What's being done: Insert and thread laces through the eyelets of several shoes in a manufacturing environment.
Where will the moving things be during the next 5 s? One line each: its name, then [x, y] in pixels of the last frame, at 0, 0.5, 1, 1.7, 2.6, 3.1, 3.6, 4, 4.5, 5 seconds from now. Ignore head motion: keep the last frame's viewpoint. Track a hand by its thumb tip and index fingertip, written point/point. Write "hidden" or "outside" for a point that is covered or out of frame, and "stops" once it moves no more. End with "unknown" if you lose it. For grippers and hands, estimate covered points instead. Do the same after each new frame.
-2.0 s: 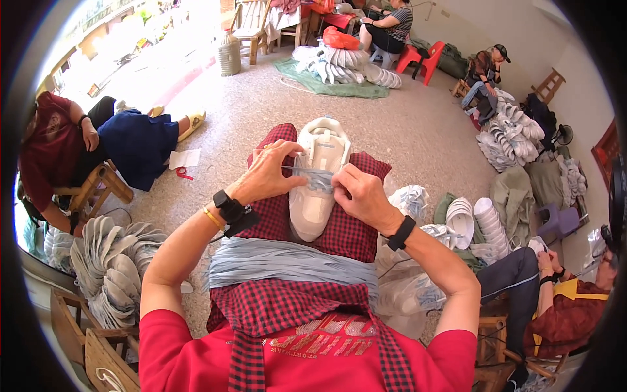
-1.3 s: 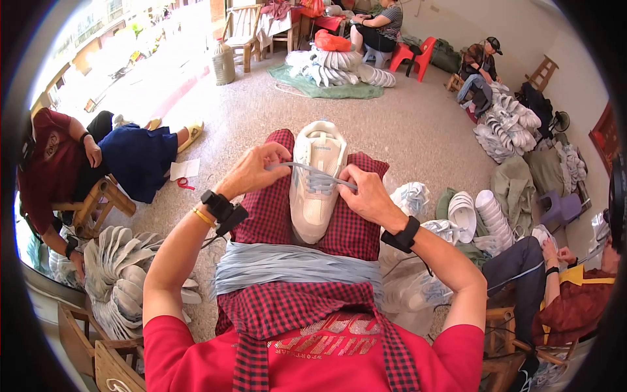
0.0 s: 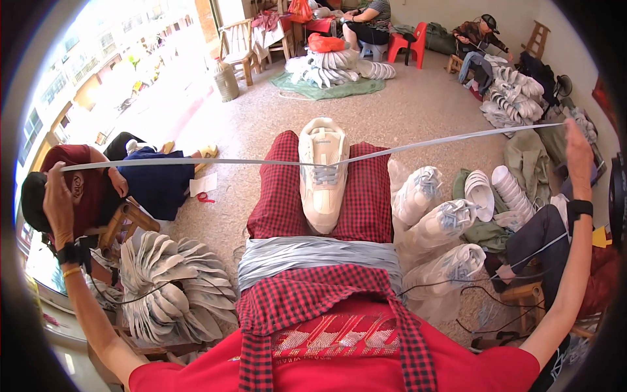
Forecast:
left hand: [61, 176]/[61, 163] [138, 151]/[137, 137] [303, 164]/[304, 160] [308, 167]/[307, 162] [307, 162]/[310, 160] [335, 37]/[337, 42] outside [266, 13]/outside [145, 146]/[148, 139] [239, 147]/[234, 131]
right hand: [571, 131]/[568, 121] [439, 155]/[436, 145] [350, 163]/[350, 160] [344, 167]/[345, 163] [342, 159]/[344, 158] [343, 17]/[334, 22] [358, 2]/[354, 10] [356, 96]/[348, 110] [454, 115]/[444, 120] [397, 145]/[395, 130]

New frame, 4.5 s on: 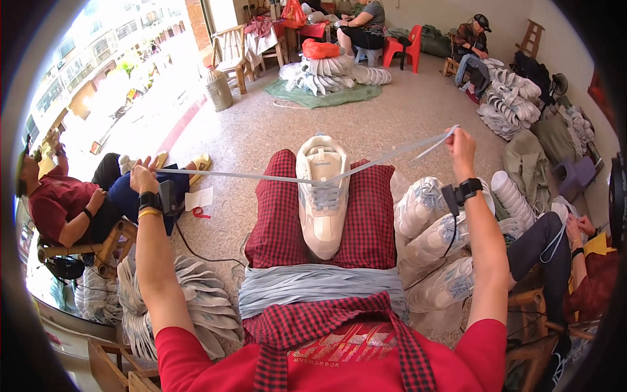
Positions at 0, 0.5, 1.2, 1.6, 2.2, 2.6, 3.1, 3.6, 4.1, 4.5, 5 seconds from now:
left hand: [136, 164]/[139, 156] [233, 166]/[227, 149] [290, 175]/[291, 172] [295, 168]/[299, 165] [287, 166]/[292, 158] [304, 193]/[303, 185] [313, 196]/[306, 178] [295, 184]/[299, 170] [272, 167]/[270, 168] [279, 183]/[282, 188] [256, 138]/[264, 122]
right hand: [456, 127]/[446, 131] [399, 161]/[396, 144] [354, 175]/[353, 172] [344, 187]/[337, 179] [337, 185]/[334, 174] [350, 164]/[344, 159] [342, 192]/[341, 189] [352, 197]/[347, 190] [352, 167]/[342, 162] [337, 182]/[330, 173] [325, 161]/[323, 160]

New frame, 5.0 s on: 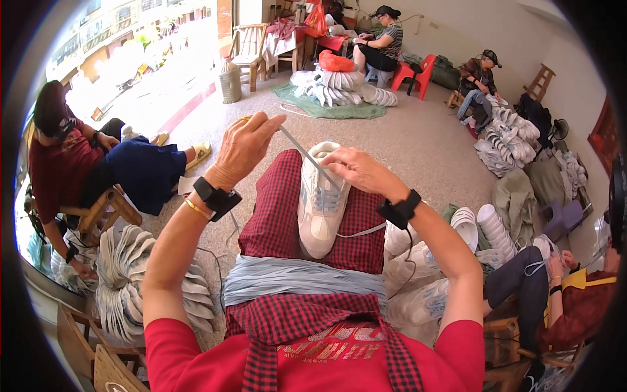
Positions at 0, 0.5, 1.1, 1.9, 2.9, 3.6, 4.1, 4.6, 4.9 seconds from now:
left hand: [271, 132]/[283, 118] [316, 157]/[315, 149] [327, 168]/[323, 159] [333, 164]/[329, 165] [320, 187]/[318, 184] [306, 181]/[305, 181] [134, 158]/[126, 163] [191, 158]/[187, 152] [300, 190]/[301, 186]
right hand: [332, 165]/[329, 164] [513, 121]/[509, 120] [503, 194]/[504, 187] [339, 186]/[339, 185] [337, 186]/[337, 175] [336, 188]/[335, 173] [351, 173]/[337, 161] [350, 182]/[341, 169] [334, 222]/[340, 219]

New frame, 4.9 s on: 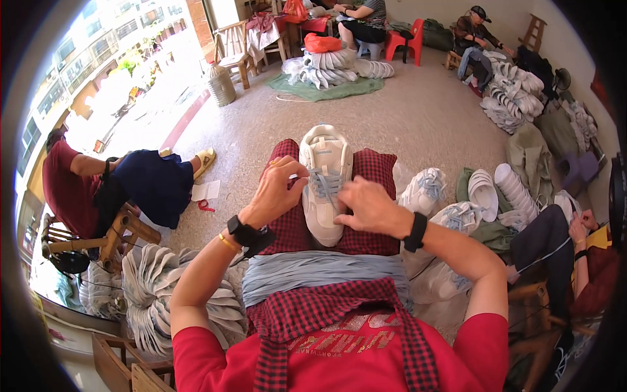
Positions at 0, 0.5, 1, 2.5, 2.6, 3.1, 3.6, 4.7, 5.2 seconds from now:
left hand: [302, 181]/[303, 177] [347, 152]/[354, 155] [88, 170]/[93, 157] [310, 170]/[306, 171] [311, 171]/[307, 169] [307, 169]/[303, 169] [310, 168]/[307, 168] [318, 172]/[313, 171] [321, 164]/[316, 160]
right hand: [343, 207]/[349, 203] [398, 129]/[401, 151] [365, 157]/[362, 167] [334, 150]/[330, 143] [334, 150]/[330, 142] [335, 149]/[329, 142] [332, 150]/[328, 143] [333, 153]/[328, 145] [341, 151]/[337, 141]

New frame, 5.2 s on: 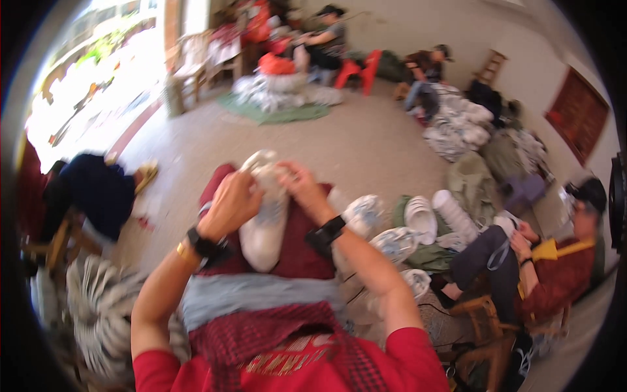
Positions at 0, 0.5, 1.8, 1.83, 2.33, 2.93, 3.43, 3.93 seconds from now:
left hand: [258, 191]/[253, 186] [262, 199]/[257, 196] [254, 191]/[257, 185] [254, 193]/[258, 186] [230, 192]/[241, 184] [256, 203]/[252, 203] [255, 193]/[246, 203] [244, 194]/[241, 195]
right hand: [278, 178]/[275, 168] [277, 176]/[275, 170] [436, 185]/[434, 179] [443, 188]/[441, 182] [336, 200]/[333, 192] [287, 205]/[291, 193] [295, 194]/[299, 202] [324, 190]/[325, 198]

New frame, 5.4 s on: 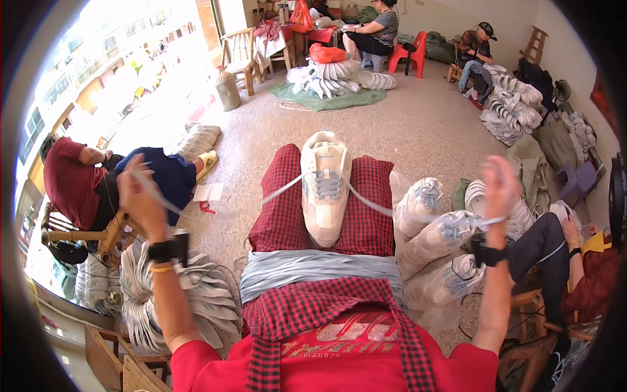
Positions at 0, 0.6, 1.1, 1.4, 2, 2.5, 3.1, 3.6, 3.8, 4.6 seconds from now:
left hand: [147, 167]/[145, 153] [307, 172]/[307, 168] [310, 176]/[308, 173] [311, 175]/[312, 168] [312, 171]/[317, 165] [313, 173]/[312, 174] [331, 33]/[337, 36] [334, 1]/[335, 12] [330, 3]/[339, 13] [172, 140]/[174, 132]
right hand: [493, 174]/[491, 163] [350, 175]/[350, 173] [346, 174]/[350, 168] [348, 174]/[350, 165] [350, 170]/[343, 167] [347, 170]/[350, 171] [344, 27]/[338, 37] outside [345, 47]/[345, 47] [436, 112]/[424, 119]

